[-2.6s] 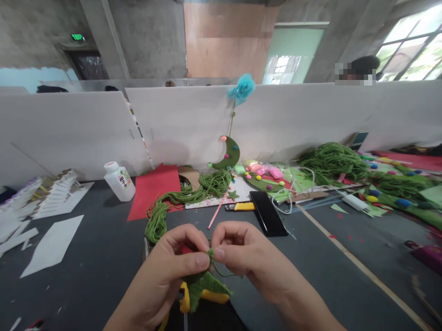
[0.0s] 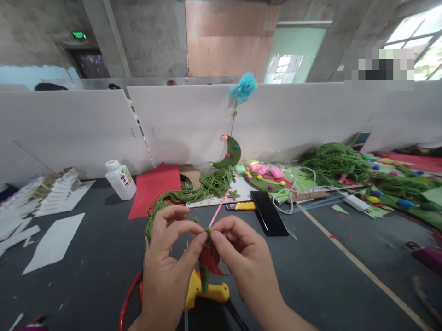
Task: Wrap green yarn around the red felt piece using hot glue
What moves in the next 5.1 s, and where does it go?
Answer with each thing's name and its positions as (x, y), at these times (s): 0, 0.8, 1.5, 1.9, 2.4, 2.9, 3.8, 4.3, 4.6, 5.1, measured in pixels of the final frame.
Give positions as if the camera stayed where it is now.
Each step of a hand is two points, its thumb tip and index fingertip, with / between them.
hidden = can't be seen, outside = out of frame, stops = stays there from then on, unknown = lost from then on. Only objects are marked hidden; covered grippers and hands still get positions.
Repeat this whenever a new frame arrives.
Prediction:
left hand: (202, 229)/(200, 233) (209, 230)/(203, 230) (209, 230)/(207, 234) (209, 233)/(206, 237) (208, 237)/(208, 243) (208, 237)/(206, 245) (209, 233)/(205, 240) (210, 232)/(204, 234) (213, 234)/(204, 236) (213, 234)/(202, 237)
right hand: (209, 231)/(213, 240) (214, 232)/(211, 238) (213, 231)/(213, 236) (211, 234)/(216, 243) (220, 231)/(211, 235) (219, 231)/(207, 231) (214, 237)/(213, 238) (217, 234)/(219, 237) (212, 238)/(218, 239) (209, 235)/(216, 237)

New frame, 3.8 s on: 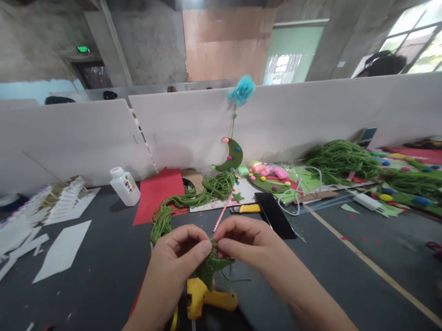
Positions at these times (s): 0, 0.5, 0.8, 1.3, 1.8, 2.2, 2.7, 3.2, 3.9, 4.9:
red felt star wrapped in green yarn: (209, 264) (213, 263) (212, 267) (209, 267) (207, 263) (207, 247) (209, 268) (214, 266) (213, 279) (208, 262)
left hand: (212, 239)/(208, 246) (213, 238)/(208, 240) (216, 240)/(207, 243) (215, 241)/(205, 244) (213, 239)/(201, 249) (211, 232)/(210, 241) (211, 239)/(203, 243) (215, 243)/(205, 246) (219, 249)/(206, 253) (210, 240)/(205, 241)
right hand: (217, 243)/(216, 245) (220, 240)/(222, 243) (215, 244)/(221, 245) (212, 241)/(219, 243) (207, 244)/(212, 244) (210, 234)/(218, 241) (215, 240)/(215, 245) (214, 243)/(219, 246) (209, 253)/(218, 252) (214, 242)/(215, 249)

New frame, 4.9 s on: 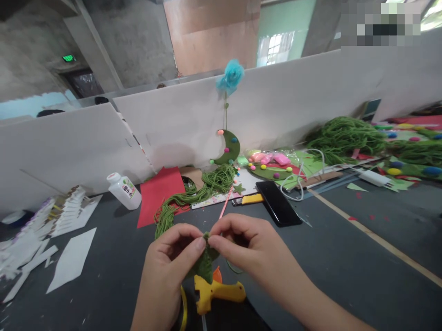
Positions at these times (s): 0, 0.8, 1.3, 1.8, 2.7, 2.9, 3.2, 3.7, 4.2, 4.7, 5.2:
red felt star wrapped in green yarn: (204, 260) (206, 261) (199, 285) (203, 247) (205, 262) (207, 269) (205, 277) (206, 284) (190, 288) (200, 248) (205, 262)
left hand: (206, 237)/(202, 238) (208, 242)/(202, 242) (208, 253)/(209, 250) (202, 236)/(204, 239) (203, 234)/(197, 235) (205, 238)/(199, 240) (210, 243)/(202, 248) (210, 252)/(210, 239) (210, 256)/(216, 251) (210, 240)/(205, 236) (210, 239)/(203, 243)
right hand: (209, 238)/(211, 246) (208, 241)/(214, 246) (200, 254)/(206, 245) (210, 234)/(217, 240) (206, 236)/(211, 239) (206, 236)/(213, 242) (206, 245)/(216, 246) (205, 251)/(210, 253) (210, 256)/(203, 260) (216, 235)/(216, 240) (212, 239)/(217, 243)

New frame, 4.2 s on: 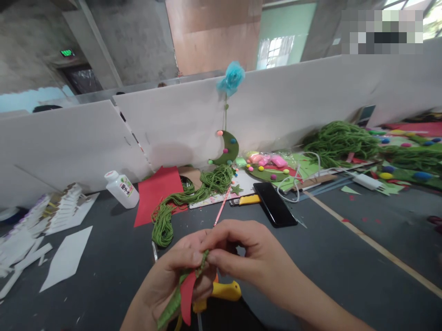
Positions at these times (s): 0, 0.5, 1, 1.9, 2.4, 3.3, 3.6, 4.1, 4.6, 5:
red felt star wrapped in green yarn: (188, 285) (198, 247) (202, 261) (203, 265) (203, 250) (197, 261) (196, 268) (198, 278) (203, 254) (203, 259)
left hand: (208, 255)/(214, 249) (208, 239)/(203, 235) (207, 238)/(201, 242) (208, 243)/(200, 247) (200, 228)/(202, 223) (203, 232)/(198, 239) (203, 238)/(199, 244) (209, 242)/(212, 233) (206, 238)/(202, 238) (206, 239)/(200, 237)
right hand: (208, 254)/(200, 258) (214, 235)/(214, 239) (210, 238)/(214, 242) (203, 247)/(197, 232) (208, 234)/(212, 238) (207, 237)/(208, 242) (202, 240)/(205, 232) (208, 246)/(207, 254) (211, 235)/(214, 242) (208, 239)/(213, 243)

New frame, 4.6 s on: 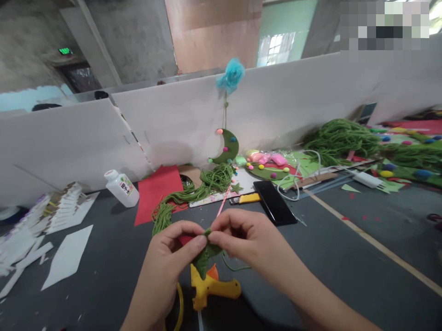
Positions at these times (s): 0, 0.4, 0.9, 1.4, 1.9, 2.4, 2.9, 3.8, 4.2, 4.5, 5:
red felt star wrapped in green yarn: (203, 252) (203, 257) (197, 264) (197, 276) (207, 250) (199, 258) (196, 279) (203, 252) (203, 257) stops
left hand: (206, 236)/(202, 236) (206, 237)/(200, 236) (206, 238)/(199, 242) (212, 248)/(206, 244) (209, 237)/(202, 236) (202, 233)/(196, 236) (208, 249)/(208, 247) (203, 235)/(200, 237) (205, 237)/(199, 236) (208, 236)/(199, 235) (211, 236)/(202, 242)
right hand: (211, 234)/(214, 241) (208, 238)/(213, 241) (205, 240)/(211, 242) (202, 251)/(203, 251) (208, 233)/(213, 236) (205, 232)/(208, 237) (202, 246)/(202, 246) (212, 236)/(214, 240) (208, 236)/(214, 239) (204, 241)/(212, 239) (208, 242)/(213, 242)

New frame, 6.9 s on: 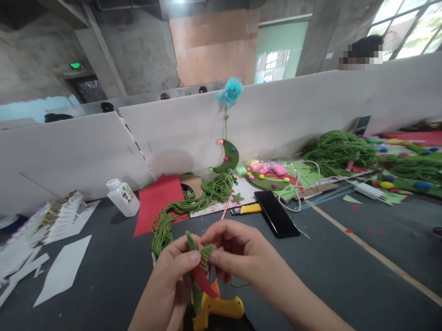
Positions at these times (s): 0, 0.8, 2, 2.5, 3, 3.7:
red felt star wrapped in green yarn: (200, 273) (206, 257) (207, 271) (209, 330) (208, 328) (199, 296)
left hand: (204, 251)/(203, 250) (202, 246)/(205, 247) (210, 240)/(205, 245) (214, 288)/(208, 288) (208, 294)/(204, 301) (196, 278)/(200, 290)
right hand: (205, 254)/(204, 248) (213, 245)/(211, 251) (219, 245)/(219, 255) (216, 297)/(223, 301) (209, 304)/(215, 307) (205, 277)/(206, 284)

